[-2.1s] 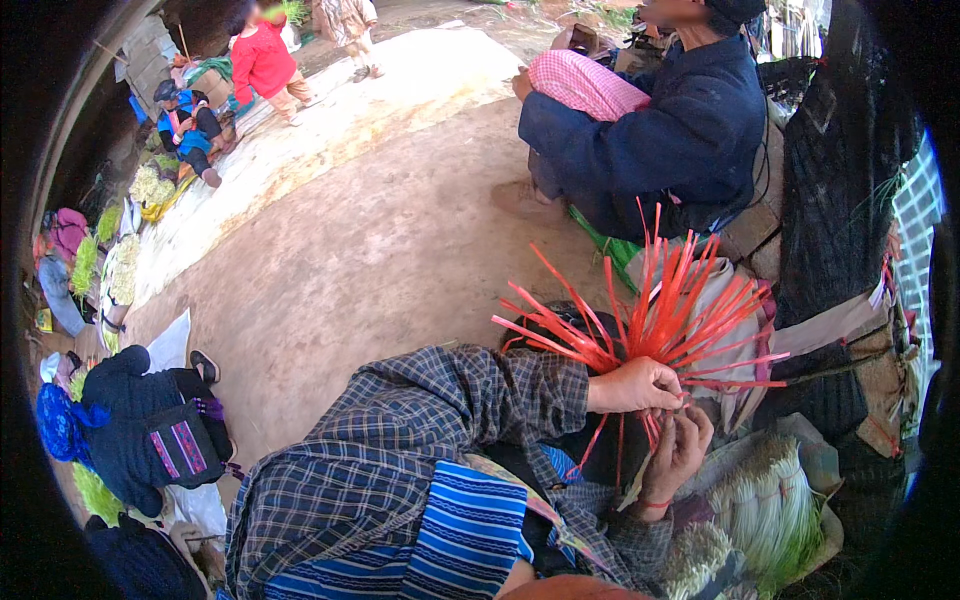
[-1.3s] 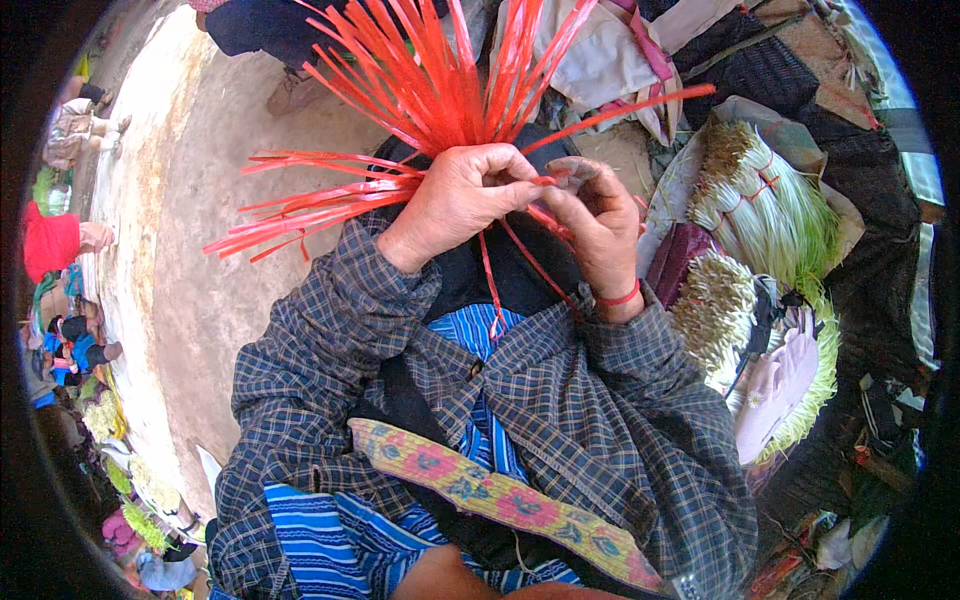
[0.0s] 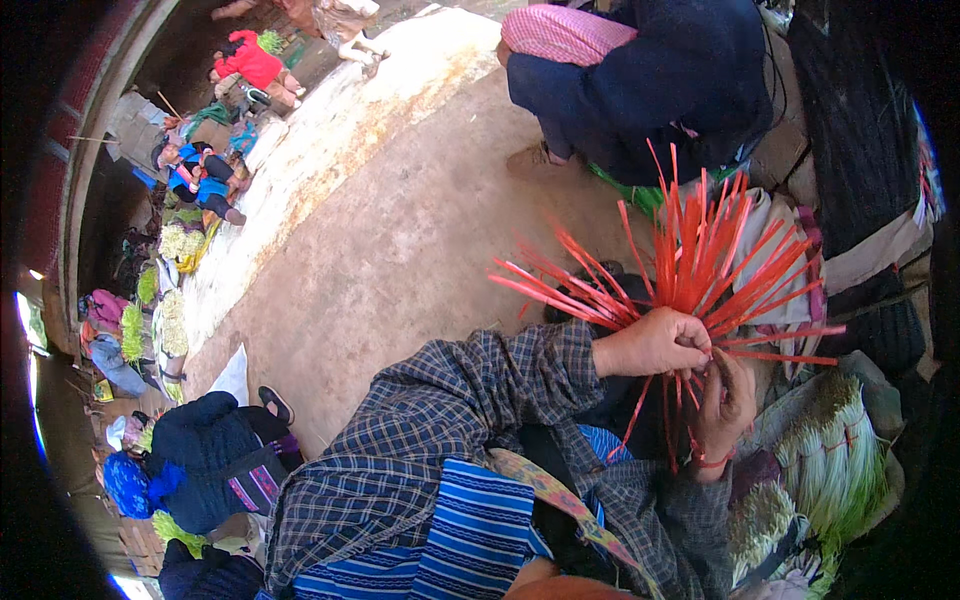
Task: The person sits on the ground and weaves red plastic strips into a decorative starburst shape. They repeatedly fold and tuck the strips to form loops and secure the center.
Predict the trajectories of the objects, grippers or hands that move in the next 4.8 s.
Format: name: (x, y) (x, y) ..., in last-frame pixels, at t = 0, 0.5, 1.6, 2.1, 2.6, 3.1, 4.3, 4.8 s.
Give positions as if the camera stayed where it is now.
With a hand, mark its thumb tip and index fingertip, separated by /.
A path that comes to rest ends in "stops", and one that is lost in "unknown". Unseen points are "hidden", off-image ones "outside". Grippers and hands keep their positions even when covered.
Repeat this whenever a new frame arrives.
bunch of red plastic strips: (675, 300) (683, 309) (681, 307) (682, 309) (679, 320) (674, 338) (675, 348) (677, 347)
left hand: (707, 361)/(705, 359) (704, 363)/(707, 360) (700, 358)/(702, 356) (700, 360)/(698, 355) (702, 372)/(701, 367) (688, 394)/(684, 394) (707, 435)/(724, 419) (682, 430)/(691, 419)
right hand: (715, 367)/(719, 353) (717, 368)/(722, 361) (715, 361)/(723, 354) (715, 369)/(721, 359) (720, 373)/(723, 367) (715, 381)/(714, 381) (724, 448)/(727, 441) (695, 474)/(694, 470)

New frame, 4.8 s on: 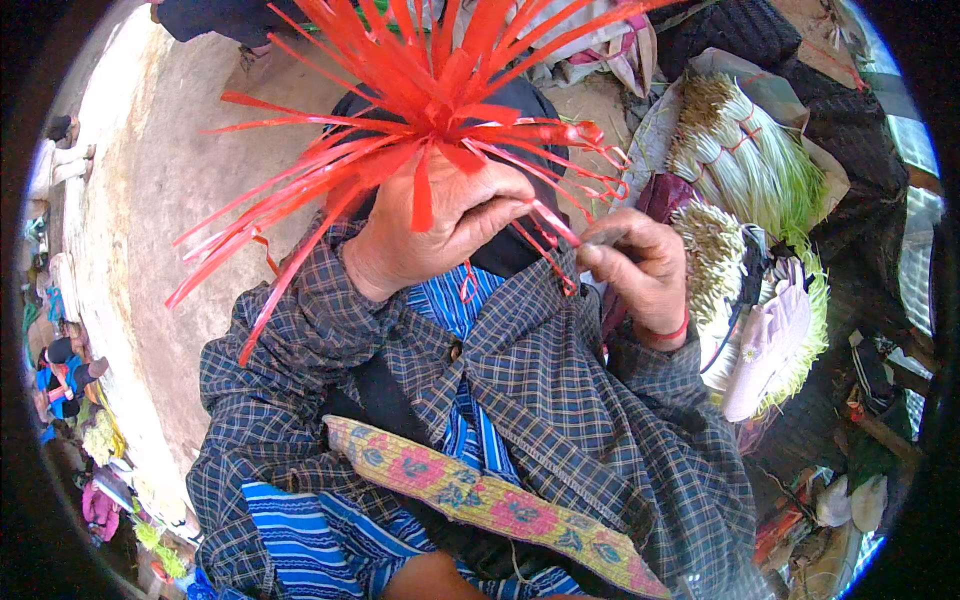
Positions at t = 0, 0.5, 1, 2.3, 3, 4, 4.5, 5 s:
bunch of red plastic strips: (435, 120) (436, 120) (438, 116) (443, 107) (450, 102) (445, 103) (453, 96) (451, 91)
left hand: (520, 215)/(521, 194) (514, 188)/(519, 175) (493, 173)/(495, 172) (498, 194)/(496, 177) (502, 197)/(497, 188) (497, 173)/(499, 170) (500, 177)/(502, 168) (505, 160)/(512, 159)
right hand: (584, 256)/(580, 252) (578, 263)/(567, 240) (502, 202)/(493, 180) (522, 176)/(523, 154) (523, 173)/(520, 168) (517, 178)/(508, 151) (526, 175)/(528, 159) (528, 160)/(537, 155)

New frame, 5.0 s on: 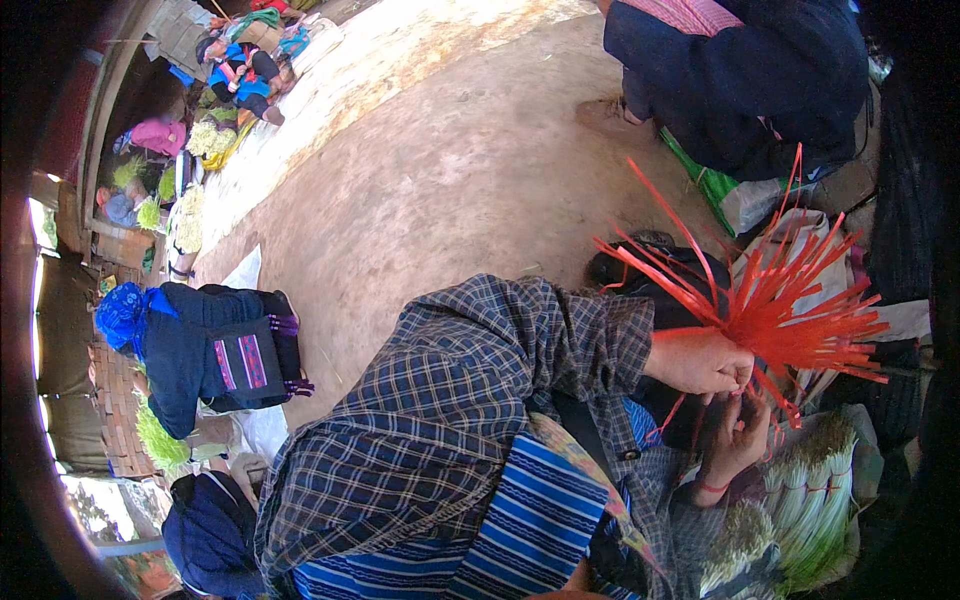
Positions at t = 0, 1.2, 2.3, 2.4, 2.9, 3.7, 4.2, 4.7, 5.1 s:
bunch of red plastic strips: (747, 319) (755, 325) (729, 335) (730, 329) (741, 336) stops
left hand: (737, 387)/(737, 388) (725, 383)/(727, 375) (700, 407)/(698, 400) (703, 400)/(707, 399) (677, 433)/(691, 428) (711, 361)/(723, 344) (699, 418)/(714, 417) (706, 423)/(714, 414) (727, 422)/(725, 413)
right hand: (738, 395)/(744, 397) (739, 393)/(751, 380) (740, 408)/(737, 405) (728, 413)/(731, 406) (746, 413)/(761, 394) (731, 420)/(747, 405) (698, 436)/(713, 431) (709, 442)/(709, 444) (729, 450)/(723, 450)

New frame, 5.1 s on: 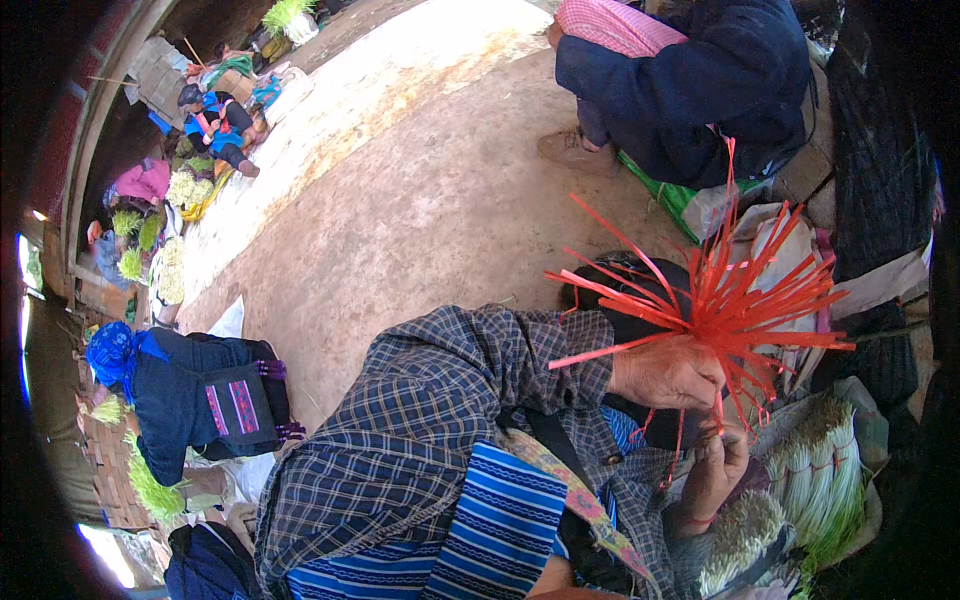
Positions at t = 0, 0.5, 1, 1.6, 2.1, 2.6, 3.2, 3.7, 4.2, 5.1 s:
bunch of red plastic strips: (710, 325) (707, 327) (711, 324) (713, 324) (704, 334) (710, 329) (710, 330) (701, 315) (701, 301) (710, 323)
left hand: (708, 409)/(704, 401) (705, 384)/(712, 382) (706, 391)/(710, 385) (695, 381)/(694, 380) (692, 407)/(693, 399) (696, 395)/(703, 380) (699, 391)/(696, 395) (681, 371)/(686, 367) (666, 353)/(672, 350) (694, 362)/(698, 359)
right hand: (715, 436)/(709, 437) (723, 427)/(721, 423) (700, 409)/(708, 401) (688, 395)/(697, 389) (704, 398)/(704, 396) (709, 397)/(722, 382) (707, 394)/(709, 391) (692, 388)/(705, 366) (683, 376)/(697, 364) (700, 375)/(712, 369)

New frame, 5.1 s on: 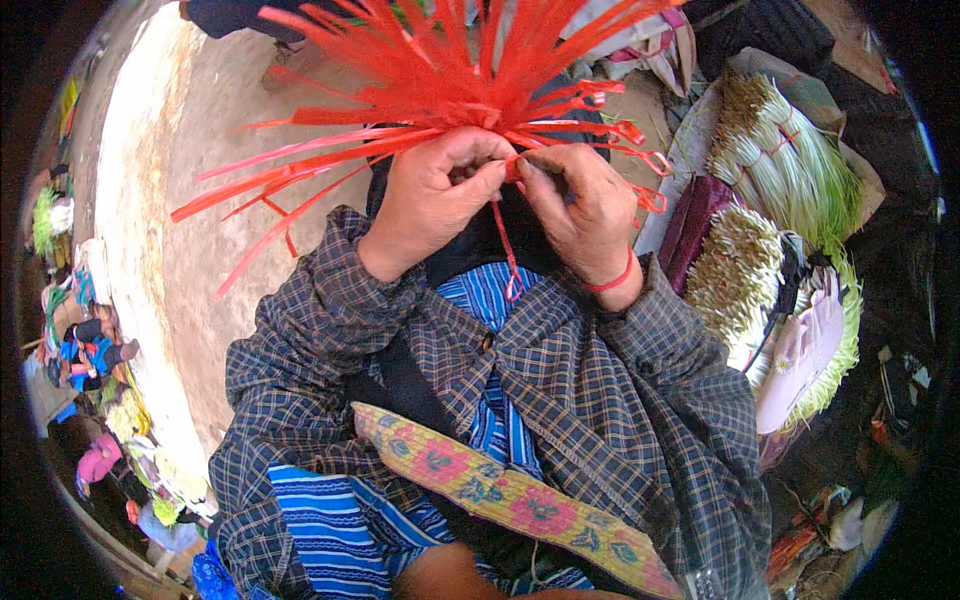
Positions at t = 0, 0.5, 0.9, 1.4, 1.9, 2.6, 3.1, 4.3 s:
bunch of red plastic strips: (483, 108) (477, 109) (513, 92) (501, 104) (488, 115) (478, 122) (467, 125) (477, 121)
left hand: (505, 165)/(510, 156) (505, 169)/(501, 162) (522, 176)/(519, 167) (539, 194)/(536, 171) (540, 218)/(529, 212) (499, 287)/(523, 261) (505, 346)/(527, 328) (514, 229)/(517, 177)
right hand: (524, 174)/(532, 157) (529, 160)/(530, 136) (572, 142)/(575, 133) (577, 153)/(572, 137) (572, 179)/(571, 171) (726, 252)/(719, 210) (501, 234)/(486, 208) (596, 243)/(596, 230)

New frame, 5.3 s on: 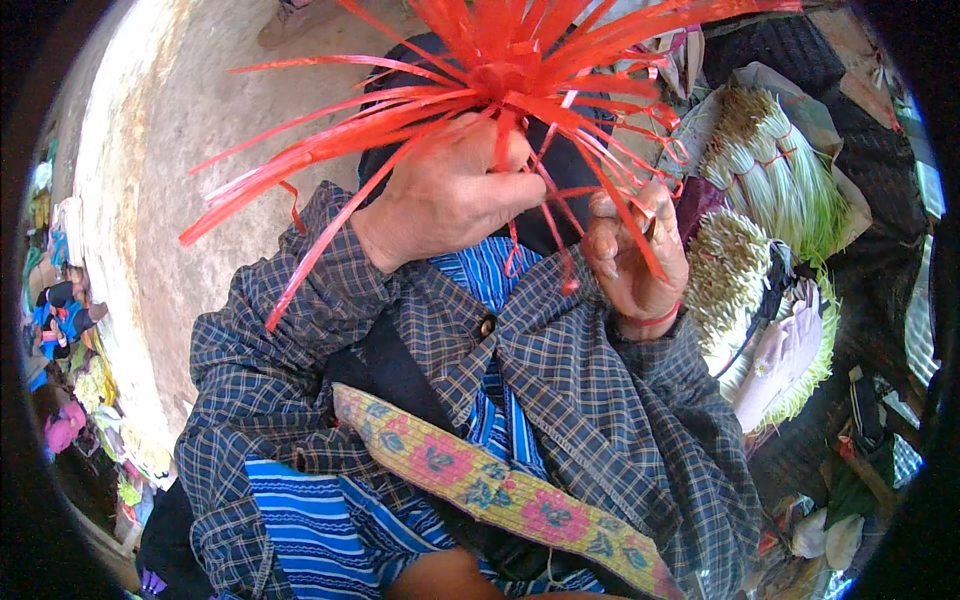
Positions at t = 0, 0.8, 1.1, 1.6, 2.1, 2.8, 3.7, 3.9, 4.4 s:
left hand: (525, 205)/(533, 193) (525, 186)/(529, 185) (526, 178)/(532, 176) (525, 157)/(525, 159) (533, 186)/(527, 178) (527, 169)/(527, 164) (523, 156)/(528, 155) (525, 158)/(529, 150) (521, 156)/(533, 144)
right hand: (663, 224)/(646, 222) (644, 196)/(629, 192) (545, 203)/(547, 191) (529, 184)/(534, 171) (550, 168)/(550, 164) (546, 166)/(543, 152) (544, 160)/(542, 142) (539, 162)/(547, 145) (542, 157)/(552, 149)

